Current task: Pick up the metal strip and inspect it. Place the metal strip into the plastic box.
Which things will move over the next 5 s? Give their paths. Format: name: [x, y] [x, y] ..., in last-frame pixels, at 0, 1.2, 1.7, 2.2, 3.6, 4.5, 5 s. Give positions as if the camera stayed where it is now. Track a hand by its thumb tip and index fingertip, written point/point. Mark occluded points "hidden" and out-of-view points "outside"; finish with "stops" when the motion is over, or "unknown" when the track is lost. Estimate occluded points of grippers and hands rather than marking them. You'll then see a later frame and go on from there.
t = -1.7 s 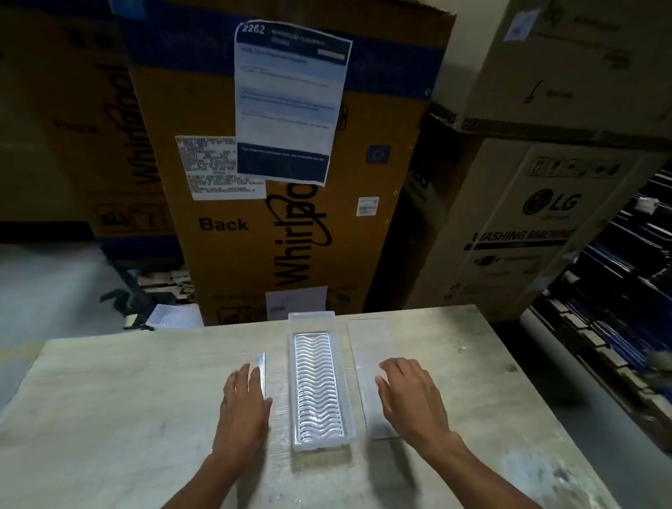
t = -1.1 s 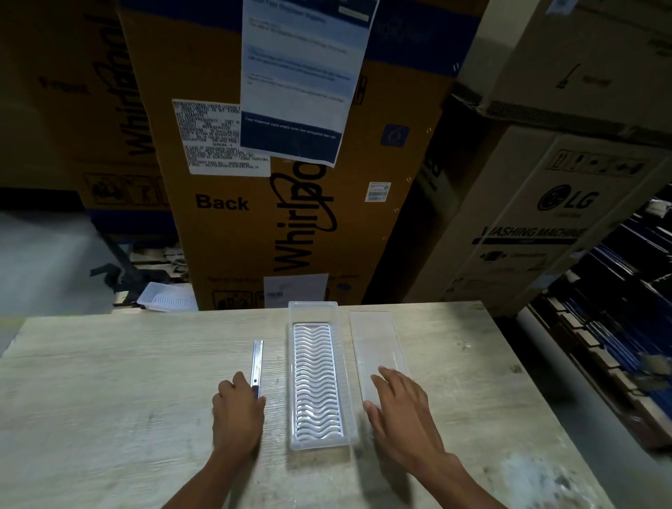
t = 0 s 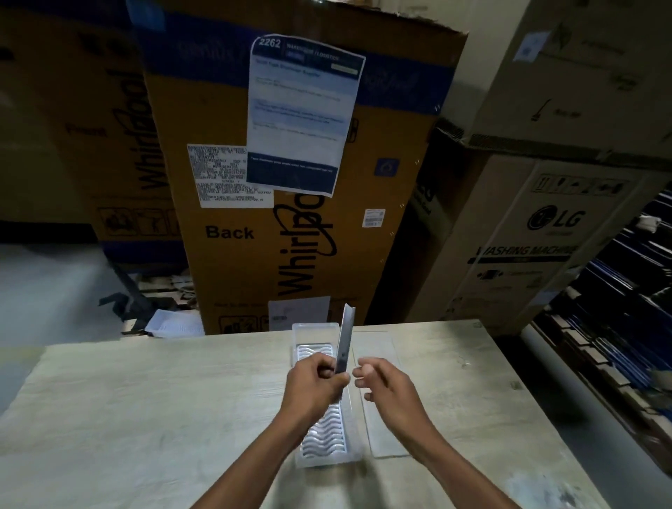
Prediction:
metal strip (slim utility knife): [343, 352] [391, 312] [418, 284] [437, 263] [445, 228] [408, 225] [392, 236]
left hand: [344, 375]/[341, 374] [391, 352]/[389, 332] [415, 338]/[407, 317] [428, 327]/[421, 305] [456, 273]/[449, 242] [404, 235]/[414, 229] [389, 242]/[396, 246]
right hand: [365, 365]/[355, 362] [392, 317]/[410, 259] [426, 275]/[448, 210] [452, 237]/[481, 166] [450, 240]/[478, 157] [416, 265]/[441, 216] [380, 288]/[398, 260]

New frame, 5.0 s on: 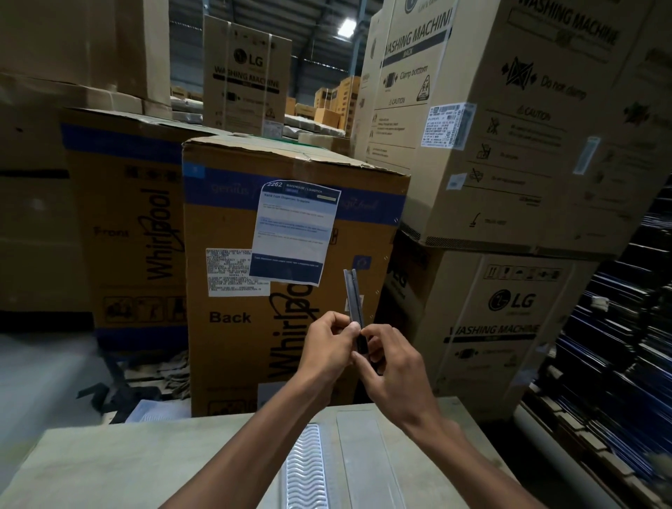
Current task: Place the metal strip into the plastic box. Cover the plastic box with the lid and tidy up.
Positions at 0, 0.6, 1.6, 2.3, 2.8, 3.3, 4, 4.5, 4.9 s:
metal strip (slim utility knife): [356, 317] [349, 333] [327, 448] [307, 467] [305, 470] [305, 469] [305, 479] stops
translucent plastic lid: [368, 465] [368, 465] [368, 465] [368, 465] [368, 465] [368, 465] [366, 458] [366, 420] [351, 414]
left hand: [355, 321]/[360, 324] [349, 339]/[353, 344] [314, 356]/[292, 307] [297, 377]/[276, 335] [291, 392]/[273, 355] [294, 404]/[274, 370] [309, 435]/[293, 394] [312, 440]/[296, 400] [297, 428]/[284, 401]
right hand: [349, 354]/[360, 333] [344, 372]/[353, 359] [317, 469]/[325, 463] [312, 479]/[311, 469] [305, 486]/[307, 468] [305, 498]/[307, 474] [346, 503]/[359, 488] [372, 463]/[374, 444] [381, 429]/[381, 409]

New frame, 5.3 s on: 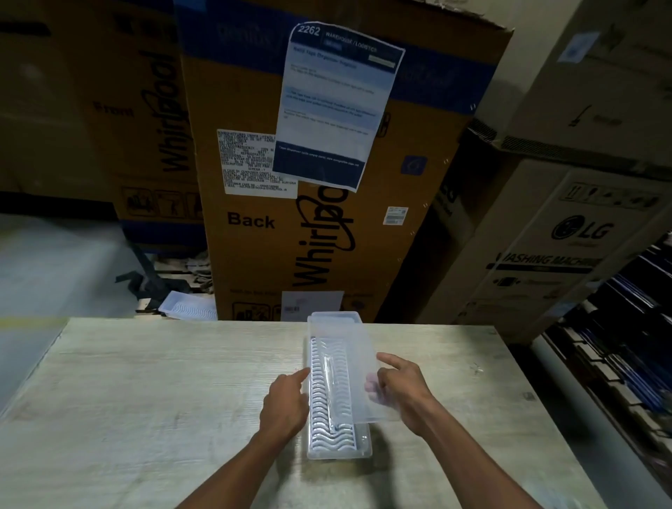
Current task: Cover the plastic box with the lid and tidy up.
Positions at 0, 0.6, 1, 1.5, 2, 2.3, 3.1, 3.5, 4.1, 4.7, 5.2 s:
translucent plastic lid: [351, 367] [343, 379] [339, 385] stops
left hand: [305, 392]/[309, 365] [303, 395]/[308, 371] [320, 390]/[310, 373] [312, 395]/[306, 369] [315, 412]/[308, 366] [313, 414]/[312, 371] [319, 452]/[316, 373] [318, 449]/[315, 371] [321, 444]/[319, 366] [316, 379]/[318, 327] [313, 382]/[317, 322]
right hand: [377, 379]/[379, 356] [364, 396]/[365, 372] [349, 415]/[366, 377] [348, 426]/[365, 379] [349, 423]/[361, 378] [358, 437]/[361, 379] [355, 441]/[349, 401] [352, 444]/[354, 389] [356, 409]/[355, 383] [362, 410]/[353, 351] [358, 404]/[348, 349]

